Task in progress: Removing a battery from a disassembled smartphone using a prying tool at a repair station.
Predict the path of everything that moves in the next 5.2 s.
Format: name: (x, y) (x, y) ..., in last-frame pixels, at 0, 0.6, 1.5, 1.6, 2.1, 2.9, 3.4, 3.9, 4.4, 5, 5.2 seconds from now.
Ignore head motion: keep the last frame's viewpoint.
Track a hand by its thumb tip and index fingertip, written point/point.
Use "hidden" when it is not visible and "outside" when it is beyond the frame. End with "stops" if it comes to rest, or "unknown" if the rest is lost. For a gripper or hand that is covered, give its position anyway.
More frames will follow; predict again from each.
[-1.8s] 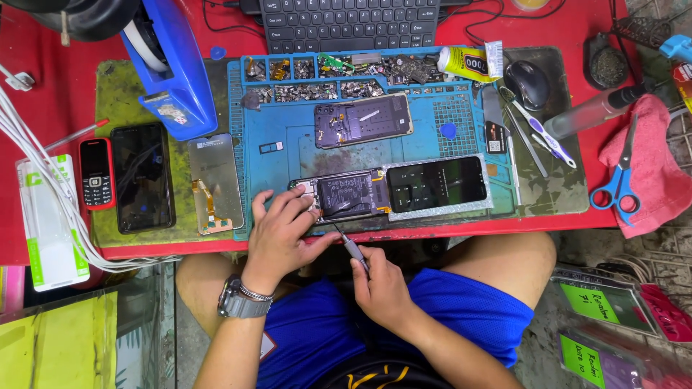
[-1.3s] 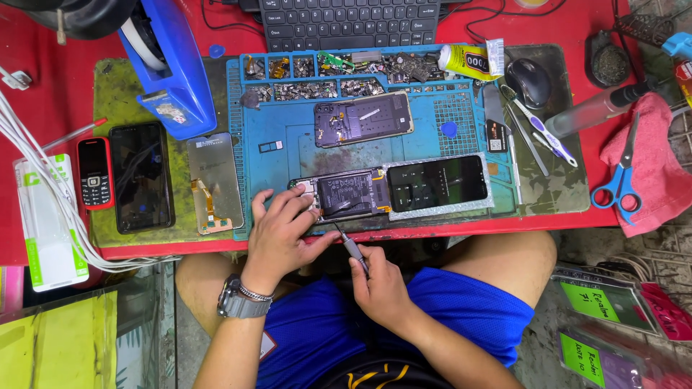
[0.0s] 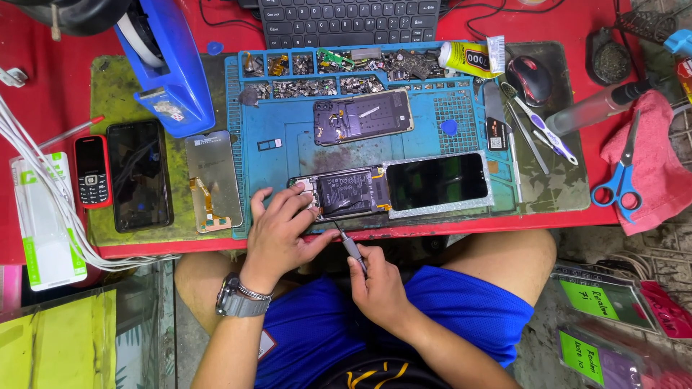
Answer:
small silver screwdriver: (353, 250) (352, 249) (352, 249) (352, 250) (429, 245) (526, 170) stops
right hand: (353, 262)/(357, 251) (353, 263)/(358, 251) (353, 263)/(357, 252) (353, 263)/(357, 251) (430, 259)/(436, 245) (394, 226)/(405, 193) (468, 212)/(509, 185) (455, 213)/(505, 188) (456, 211)/(484, 187) (454, 214)/(482, 188) (451, 218)/(478, 190)

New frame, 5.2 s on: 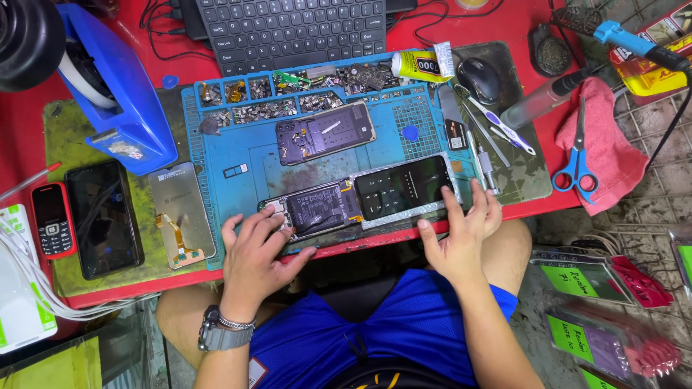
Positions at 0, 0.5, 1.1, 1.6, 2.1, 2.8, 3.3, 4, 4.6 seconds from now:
left hand: (314, 248)/(292, 234) (313, 249)/(292, 233) (279, 218)/(284, 214) (283, 212)/(284, 212) (286, 213)/(286, 210) (286, 219)/(280, 215) (281, 212)/(282, 212) (280, 214)/(280, 215) (285, 235)/(283, 234)
right hand: (420, 220)/(442, 191) (407, 230)/(421, 200) (429, 207)/(452, 188) stops

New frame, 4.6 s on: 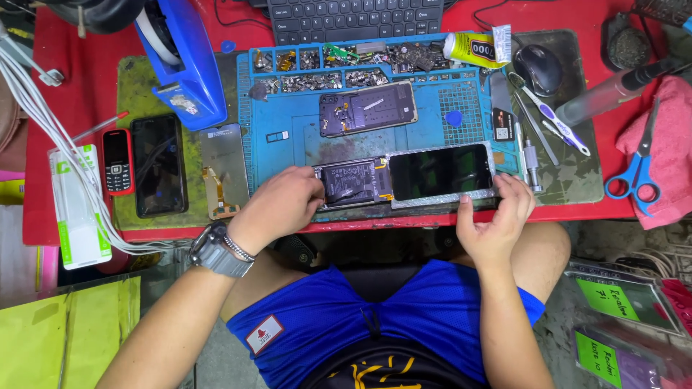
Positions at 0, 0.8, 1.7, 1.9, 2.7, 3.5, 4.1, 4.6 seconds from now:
black phone display panel: (440, 172) (440, 172) (480, 160) (599, 166) (444, 175) (455, 125) (460, 131) (460, 131)
bubble wrap sleeve: (443, 199) (443, 199) (443, 199) (443, 199) (438, 200) (452, 131) (460, 134) (460, 134)
opened smartphone chassis: (338, 185) (338, 185) (334, 185) (331, 183) (335, 184) (336, 183) (337, 186) (353, 192)
left hand: (318, 203)/(316, 202) (321, 198)/(314, 200) (294, 188)/(295, 181) (294, 188)/(295, 182) (300, 190)/(300, 180) (303, 201)/(303, 179) (323, 217)/(317, 166) (335, 223)/(333, 176)
right hand: (465, 195)/(494, 179) (468, 199)/(497, 179) (481, 195)/(478, 136) (597, 204)/(620, 133) (442, 203)/(433, 163) (433, 132)/(470, 119) (371, 201)/(367, 182) (544, 147)/(548, 136)

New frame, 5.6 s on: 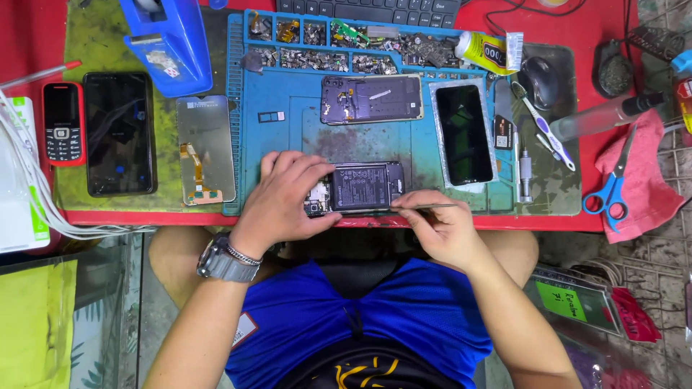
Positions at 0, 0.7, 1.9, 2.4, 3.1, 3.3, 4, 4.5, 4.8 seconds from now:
opened smartphone chassis: (353, 189) (353, 188) (362, 186) (364, 186) (365, 185) (369, 185) (356, 188) stops
black phone battery: (361, 188) (361, 187) (376, 186) stops
thin metal prying tool: (422, 206) (391, 245) (386, 252) (386, 262) (387, 248) (384, 248) (384, 247) (366, 234) (359, 233)
left hand: (336, 219)/(334, 169) (339, 217)/(334, 171) (357, 217)/(352, 167) (358, 217)/(350, 172) (367, 217)/(349, 176) (373, 216)/(350, 179) (341, 227)/(350, 167) stops
right hand: (401, 210)/(402, 207) (385, 241)/(375, 237) (379, 240)/(371, 234) (371, 241)/(369, 224) (385, 234)/(375, 218) (373, 237)/(374, 218) (367, 239)/(368, 239) (357, 243)/(356, 237) (359, 244)/(352, 237)

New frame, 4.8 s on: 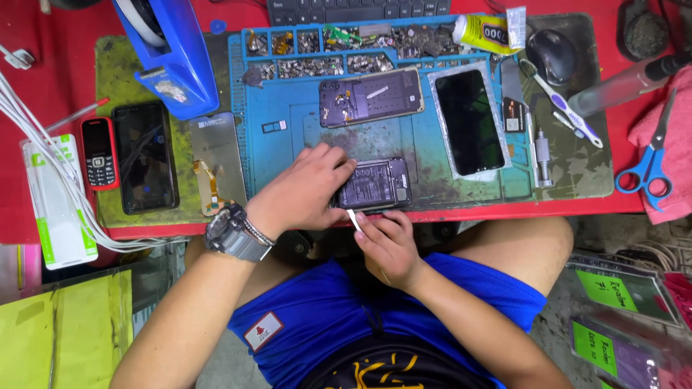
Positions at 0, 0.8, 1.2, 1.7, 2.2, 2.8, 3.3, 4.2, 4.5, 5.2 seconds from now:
thin metal prying tool: (361, 231) (362, 247) (360, 228) (359, 225) (356, 224) (357, 224) (365, 223) (380, 219) (383, 219) (376, 218)
left hand: (347, 221)/(350, 169) (344, 219)/(350, 169) (348, 215)/(349, 168) (347, 216)/(346, 173) (346, 220)/(344, 175) (347, 221)/(345, 176) (349, 220)/(344, 175) (348, 218)/(346, 174) (348, 220)/(345, 174) (363, 216)/(354, 175)
right hand: (365, 242)/(357, 235) (356, 227)/(348, 223) (357, 246)/(356, 239) (360, 241)/(353, 233) (356, 236)/(348, 232) (362, 241)/(352, 232) (371, 245)/(359, 235) (383, 244)/(374, 230) stops

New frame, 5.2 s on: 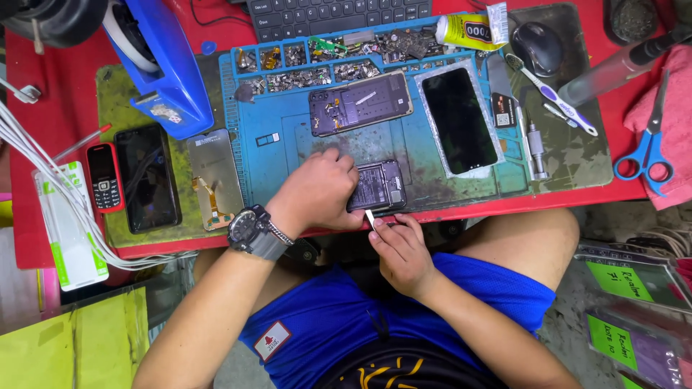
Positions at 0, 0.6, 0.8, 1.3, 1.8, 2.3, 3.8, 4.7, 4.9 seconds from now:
black phone battery: (369, 187) (369, 187) (369, 187) (369, 184) (367, 171) stops
thin metal prying tool: (372, 220) (370, 221) (376, 219) (379, 218) (420, 190) (415, 206) (415, 217) (403, 191) hidden
left hand: (360, 219)/(348, 179) (360, 218)/(349, 177) (359, 217)/(349, 179) (358, 217)/(344, 186) (354, 185)/(344, 188) stops
right hand: (381, 243)/(368, 233) (377, 243)/(366, 231) (382, 240)/(371, 228) (384, 237)/(372, 226) (397, 186)/(402, 188) (396, 194)/(394, 201) (394, 197)/(389, 201) (398, 191)/(394, 197) (384, 188)/(379, 196)

